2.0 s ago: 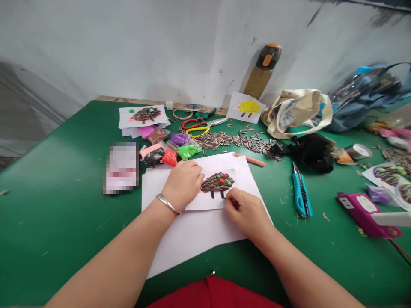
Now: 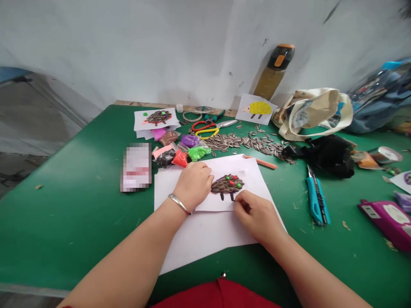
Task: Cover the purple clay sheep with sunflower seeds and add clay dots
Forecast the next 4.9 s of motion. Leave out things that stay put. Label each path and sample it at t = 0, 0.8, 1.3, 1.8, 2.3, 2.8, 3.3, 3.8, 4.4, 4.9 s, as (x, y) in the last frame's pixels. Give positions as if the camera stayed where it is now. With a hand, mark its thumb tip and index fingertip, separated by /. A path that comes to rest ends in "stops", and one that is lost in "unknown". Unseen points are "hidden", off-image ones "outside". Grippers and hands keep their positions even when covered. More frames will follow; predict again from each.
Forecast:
single sunflower seed: (234, 199) (235, 199) (236, 200) (235, 199) (224, 201) (225, 200) (228, 199) (224, 200) (225, 200) (230, 198)
right hand: (239, 204)/(238, 208) (240, 203)/(238, 206) (239, 203)/(238, 207) (242, 200)/(237, 201) (232, 204)/(224, 202) (231, 203)/(225, 199) (235, 199)/(228, 200) (230, 199)/(228, 201) (231, 201)/(230, 205) (234, 199)/(234, 204)

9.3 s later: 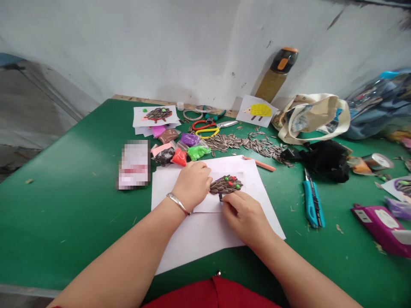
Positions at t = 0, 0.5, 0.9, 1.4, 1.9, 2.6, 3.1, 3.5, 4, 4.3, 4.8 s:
white card with seed-covered clay sheep: (221, 190) (221, 190) (221, 190) (221, 190) (221, 190) (221, 190) (222, 191) (220, 190) (222, 190) (228, 189) (234, 185)
single sunflower seed: (222, 201) (225, 200) (223, 201) (223, 202) (223, 202) (248, 180) (253, 172) hidden hidden hidden hidden
left hand: (210, 176)/(208, 181) (210, 176)/(208, 182) (210, 176)/(208, 182) (210, 176)/(208, 182) (210, 177)/(208, 182) (210, 176)/(208, 182) (208, 174)/(209, 178) (208, 172)/(211, 175) (214, 172)/(213, 173) (216, 171)/(215, 172) (221, 170)/(217, 172)
right hand: (228, 201)/(225, 209) (231, 200)/(226, 206) (230, 201)/(227, 208) (230, 202)/(226, 208) (230, 202)/(226, 207) (254, 183)/(250, 183) (257, 176)/(255, 175) (252, 179)/(246, 181) (250, 178)/(244, 179) (253, 176)/(251, 182) (257, 172)/(254, 176)

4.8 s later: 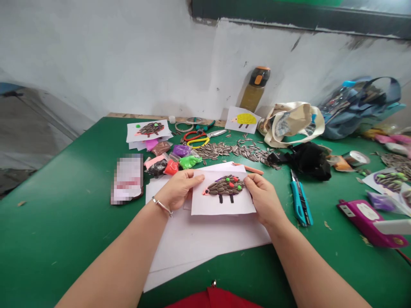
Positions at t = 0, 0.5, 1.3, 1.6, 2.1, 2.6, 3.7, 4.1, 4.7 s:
white card with seed-covered clay sheep: (222, 192) (219, 185) (218, 182) (221, 180) (220, 181) (219, 179) (145, 125) stops
left hand: (209, 178)/(206, 180) (209, 177)/(207, 183) (203, 174)/(210, 174) (205, 176)/(210, 174) (206, 177)/(210, 179) (208, 176)/(205, 181) (136, 121)/(139, 120) (131, 120)/(128, 116) (200, 191)/(202, 178)
right hand: (243, 177)/(242, 182) (245, 174)/(240, 177) (240, 179)/(236, 186) (241, 177)/(236, 177) (241, 178)/(235, 178) (242, 179)/(235, 182) (241, 176)/(232, 183) (242, 176)/(232, 184) (249, 173)/(241, 180)

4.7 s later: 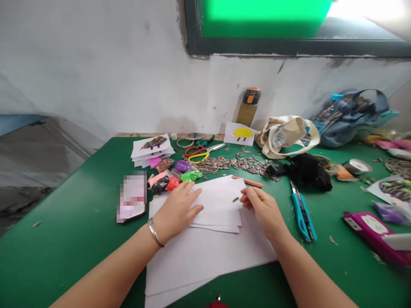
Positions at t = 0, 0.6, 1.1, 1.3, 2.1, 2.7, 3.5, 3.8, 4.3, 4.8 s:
small blank white card: (215, 207) (217, 212) (219, 213) (220, 214) (220, 221) (221, 221) (222, 219) (223, 217) (225, 215) (224, 212)
small blank white card: (213, 214) (213, 214) (213, 214) (218, 216) (220, 223) (220, 225) (221, 228) (222, 224) (223, 220) (220, 218)
left hand: (202, 208)/(204, 193) (205, 219)/(204, 203) (212, 223)/(207, 201) (219, 242)/(214, 204) (221, 255)/(215, 206) (220, 255)/(217, 206) (222, 253)/(219, 205) (222, 249)/(218, 203) (219, 242)/(217, 203) (218, 241)/(217, 204)
right hand: (248, 188)/(241, 195) (238, 203)/(230, 203) (236, 197)/(229, 191) (226, 192)/(220, 189) (219, 204)/(209, 193) (220, 201)/(219, 186) (230, 221)/(226, 192) (240, 242)/(225, 201) (234, 234)/(227, 195) (242, 196)/(244, 182)

